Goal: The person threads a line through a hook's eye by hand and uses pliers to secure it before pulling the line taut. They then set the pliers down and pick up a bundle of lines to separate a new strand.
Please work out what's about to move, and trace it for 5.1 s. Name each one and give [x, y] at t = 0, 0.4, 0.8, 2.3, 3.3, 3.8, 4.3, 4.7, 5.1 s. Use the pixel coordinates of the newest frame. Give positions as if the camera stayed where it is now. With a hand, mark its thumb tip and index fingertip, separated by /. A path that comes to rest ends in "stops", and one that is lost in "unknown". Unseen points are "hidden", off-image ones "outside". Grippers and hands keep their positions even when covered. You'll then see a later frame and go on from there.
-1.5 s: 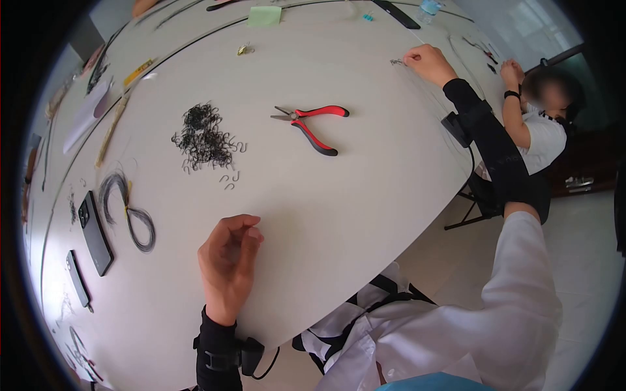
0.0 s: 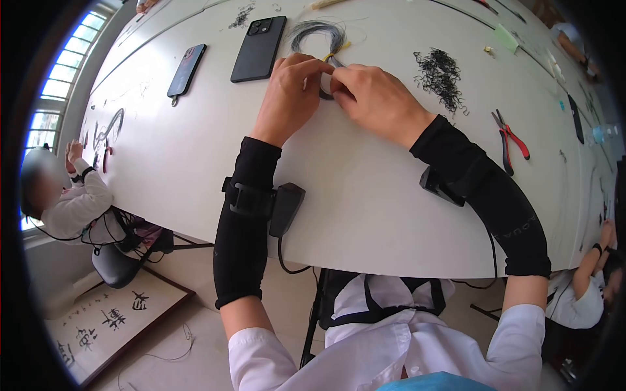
left hand: [314, 73]/[330, 69] [313, 75]/[329, 72] [314, 75]/[331, 69] [323, 63]/[327, 64] [327, 69]/[328, 64] [320, 69]/[327, 64] [323, 73]/[329, 65] [320, 73]/[329, 66] [335, 123]/[342, 105]
right hand: [342, 90]/[343, 90] [345, 88]/[346, 88] [343, 84]/[346, 84] [347, 132]/[343, 125] [369, 124]/[365, 119] [362, 127]/[359, 121] [356, 161]/[364, 155] [362, 122]/[362, 120] [359, 120]/[362, 114]

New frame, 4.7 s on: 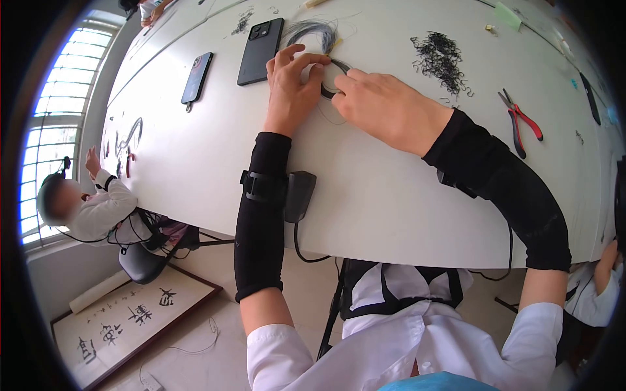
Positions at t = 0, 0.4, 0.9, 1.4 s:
left hand: [318, 69]/[326, 61] [334, 116]/[338, 97] [327, 109]/[327, 103] [322, 123]/[326, 112]
right hand: [360, 112]/[359, 110] [359, 110]/[362, 104] [348, 110]/[349, 103] [349, 109]/[354, 104]

